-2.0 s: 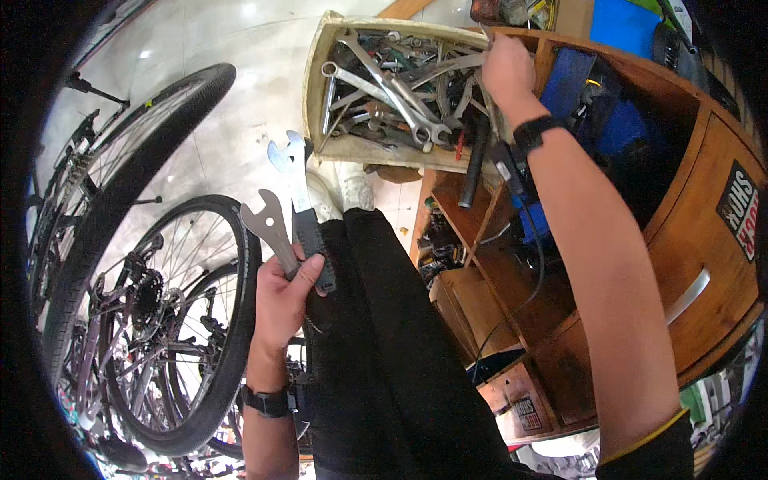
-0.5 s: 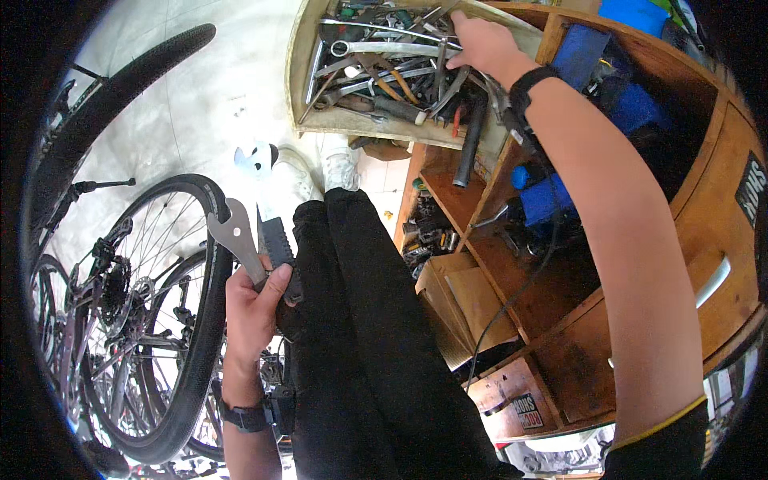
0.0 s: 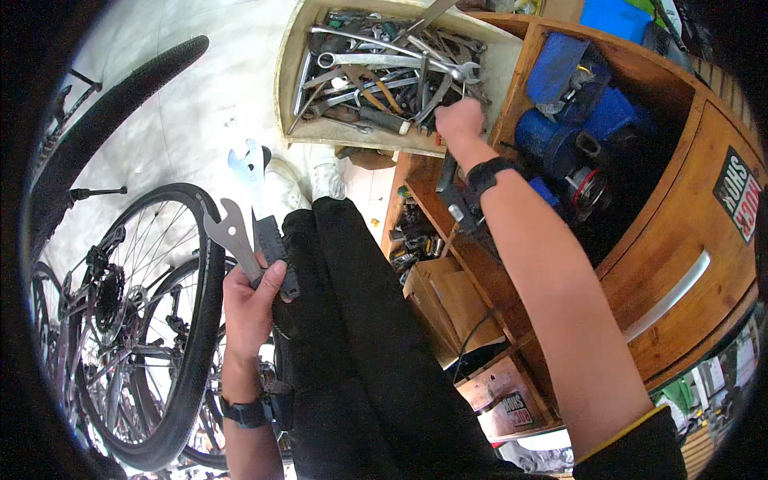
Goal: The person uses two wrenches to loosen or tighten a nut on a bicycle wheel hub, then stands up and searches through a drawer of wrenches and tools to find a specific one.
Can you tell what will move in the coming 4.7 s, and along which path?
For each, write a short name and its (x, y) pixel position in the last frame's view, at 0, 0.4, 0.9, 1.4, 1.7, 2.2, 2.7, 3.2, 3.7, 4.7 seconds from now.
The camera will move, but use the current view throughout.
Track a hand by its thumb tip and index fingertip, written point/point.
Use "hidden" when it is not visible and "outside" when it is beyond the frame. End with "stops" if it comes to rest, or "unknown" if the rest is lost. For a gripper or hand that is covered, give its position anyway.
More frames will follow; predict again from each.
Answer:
bunch of flat pedal and cone wrenches: (257, 233) (255, 226) (241, 237) (261, 236) (258, 227) (261, 224) (254, 220) (261, 219) (261, 223) (257, 237)
long dark grey tube: (449, 166) (433, 150) (411, 131) (412, 130) (424, 118) (367, 68) stops
right hand: (440, 107)/(446, 113) (419, 113)/(429, 115) (442, 100)/(446, 103) (411, 97)/(426, 107) (391, 116)/(404, 128) (346, 78)/(369, 83) (413, 125)/(416, 127) (389, 115)/(406, 124) (389, 114)/(402, 119) (407, 111)/(414, 120)

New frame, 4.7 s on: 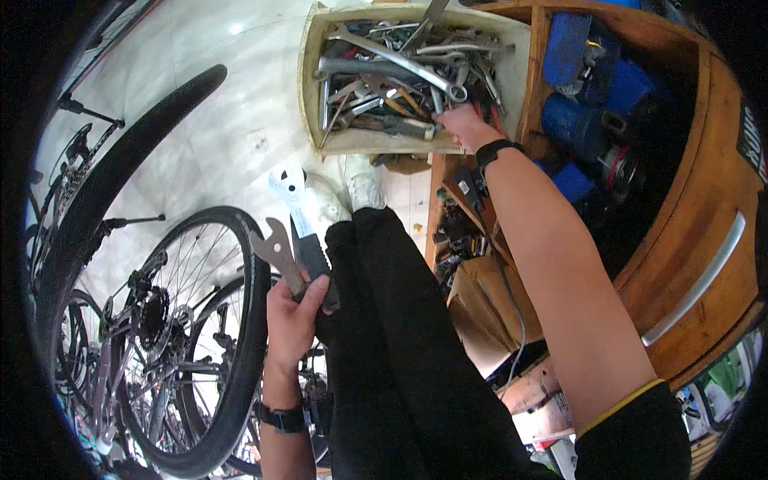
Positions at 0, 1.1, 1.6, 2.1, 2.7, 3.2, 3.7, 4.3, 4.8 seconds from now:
bunch of flat pedal and cone wrenches: (299, 250) (174, 360) (176, 351) (196, 329) (264, 261) (182, 307) (188, 274) (174, 295) (178, 289)
large dull steel combination wrench: hidden (171, 231) (189, 184) (261, 155) (210, 398) (231, 460) (237, 397) (304, 199) (367, 163)
shiny combination wrench: hidden (442, 149) (548, 164) (552, 159) (385, 221) (245, 320) (260, 286) (239, 321) (245, 321)
small flat double-ended cone wrench: hidden (434, 392) (461, 390) (476, 359) (443, 421) (420, 449) (479, 413) (562, 337) (563, 345)
left hand: (324, 277)/(326, 283) (240, 410)/(254, 368) (245, 402)/(263, 361) (264, 383)/(280, 352) (356, 335)/(355, 301) (253, 358)/(299, 309) (321, 348)/(307, 311) (274, 361)/(278, 326) (265, 350)/(274, 321)
right hand: (432, 113)/(440, 121) (369, 424)/(375, 390) (392, 424)/(398, 392) (413, 393)/(418, 362) (422, 435)/(423, 410) (427, 453)/(401, 442) (442, 432)/(436, 407) (496, 385)/(487, 358) (490, 386)/(457, 391)

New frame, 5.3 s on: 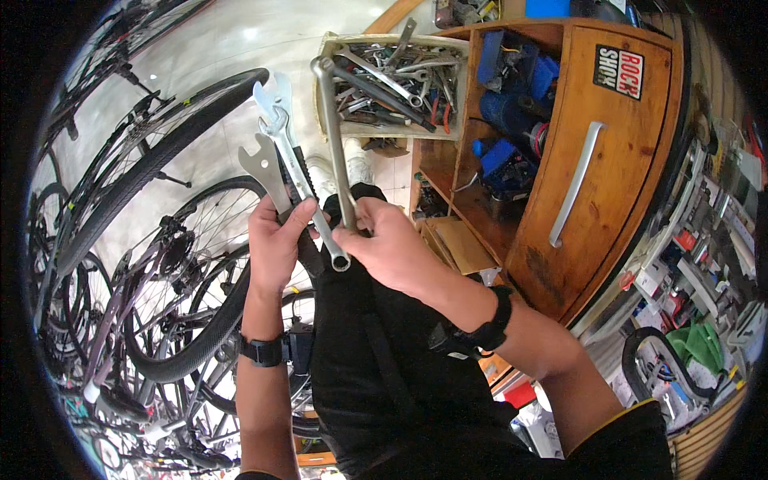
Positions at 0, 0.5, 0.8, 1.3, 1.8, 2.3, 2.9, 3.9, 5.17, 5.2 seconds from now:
bunch of flat pedal and cone wrenches: (284, 172) (321, 172) (293, 204) (289, 218) (285, 211) (284, 216) (288, 190) (194, 126) (209, 153) (209, 154)
large dull steel combination wrench: (335, 146) (370, 153) (428, 127) (451, 104) hidden hidden hidden hidden hidden hidden
shiny combination wrench: (302, 186) (343, 171) (405, 144) (434, 121) hidden hidden hidden hidden hidden hidden
small flat double-ended cone wrench: hidden hidden hidden hidden hidden (386, 138) (366, 162) (347, 201) (332, 207) (330, 208)
silver double open-end wrench: hidden hidden hidden hidden hidden hidden (322, 113) (240, 135) (247, 172) (246, 173)
left hand: (312, 202)/(310, 196) (341, 195)/(340, 192) (308, 219)/(309, 219) (306, 236)/(305, 236) (302, 230)/(302, 228) (303, 236)/(302, 235) (314, 211)/(314, 208) (240, 169)/(245, 162) (244, 179)/(251, 178) (244, 181)/(251, 179)
right hand: (335, 235)/(345, 230) (357, 227)/(369, 219) (394, 176)/(403, 171) (428, 122)/(434, 125) (383, 128)/(390, 124) (370, 141)/(384, 140) (337, 161)/(333, 157) (291, 239)/(277, 218) (293, 235)/(273, 243) (292, 235)/(271, 242)

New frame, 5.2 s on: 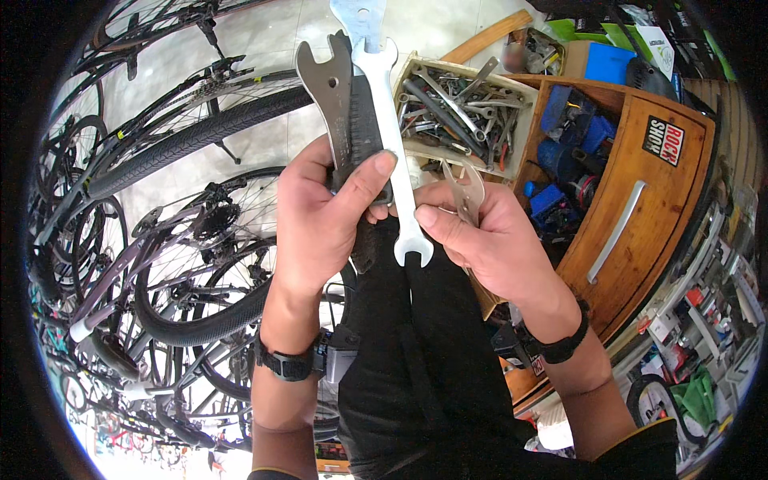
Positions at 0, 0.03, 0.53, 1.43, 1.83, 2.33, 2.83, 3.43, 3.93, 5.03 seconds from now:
bunch of flat pedal and cone wrenches: (355, 120) (355, 121) (359, 130) (381, 161) (373, 215) (364, 222) (360, 221) (355, 224) (361, 219) (357, 211)
small flat double-ended cone wrench: (467, 202) (465, 202) (451, 207) (458, 196) hidden hidden hidden (467, 181) (465, 177) (466, 184)
silver double open-end wrench: (394, 150) (392, 151) (393, 163) (428, 157) (501, 143) hidden hidden hidden hidden hidden
left hand: (391, 155)/(387, 157) (390, 156)/(386, 158) (388, 170)/(385, 164) (390, 196)/(387, 199) (377, 248)/(375, 246) (373, 250)/(372, 246) (370, 249)/(367, 247) (365, 253)/(362, 252) (372, 247)/(369, 246) (368, 240)/(365, 239)
right hand: (424, 217)/(399, 220) (423, 216)/(398, 219) (410, 227)/(396, 231) (431, 193)/(425, 196) (496, 142)/(501, 146) (432, 139)/(432, 137) (441, 137)/(441, 136) (482, 161)/(479, 159) (481, 158)/(479, 153) (469, 161)/(471, 160)

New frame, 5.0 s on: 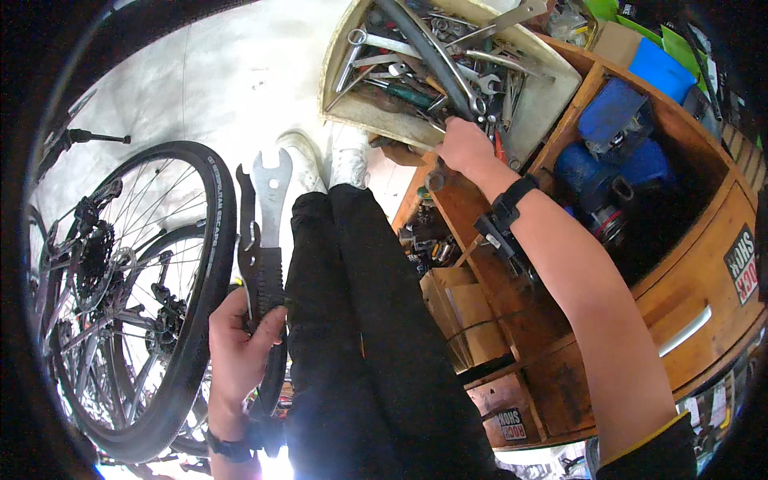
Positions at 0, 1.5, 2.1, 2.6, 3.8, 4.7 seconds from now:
bunch of flat pedal and cone wrenches: (262, 254) (284, 258) (283, 266) (279, 262) (269, 290) (258, 261)
small flat double-ended cone wrench: (438, 174) hidden hidden (376, 197) (528, 62) hidden
offset ring wrench: hidden (406, 132) (367, 152) (378, 148) (446, 94) (356, 220)
left hand: (283, 309)/(279, 305) (302, 315)/(298, 310) (303, 321)/(298, 317) (300, 317)/(294, 315) (297, 345)/(292, 332) (290, 318)/(297, 306)
right hand: (448, 141)/(450, 140) (389, 157)/(389, 155) (332, 206)/(331, 196) (340, 211)/(345, 206) (444, 6)/(471, 62) (456, 102)/(467, 126)

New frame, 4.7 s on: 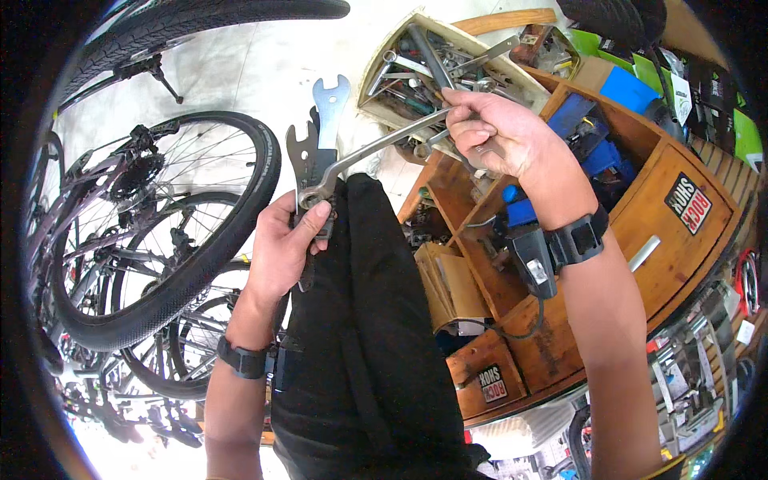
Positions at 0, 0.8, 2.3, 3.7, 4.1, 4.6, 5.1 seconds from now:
bunch of flat pedal and cone wrenches: (317, 162) (313, 166) (264, 266) (365, 179) (367, 177) (358, 169) (352, 167)
small flat double-ended cone wrench: hidden (494, 138) (425, 166) (422, 127) hidden hidden hidden
offset ring wrench: (386, 142) (409, 107) hidden hidden (430, 102) stops
left hand: (328, 203)/(330, 205) (321, 198)/(323, 216) (278, 317)/(278, 314) (360, 224)/(357, 220) (366, 220)/(363, 219) (356, 209)/(349, 212) (352, 208)/(348, 208)
right hand: (447, 89)/(452, 101) (472, 70)/(477, 84) (432, 107)/(372, 166) (453, 103)/(450, 109) (443, 105)/(443, 110) (484, 127)/(486, 129) (464, 126)/(463, 133)

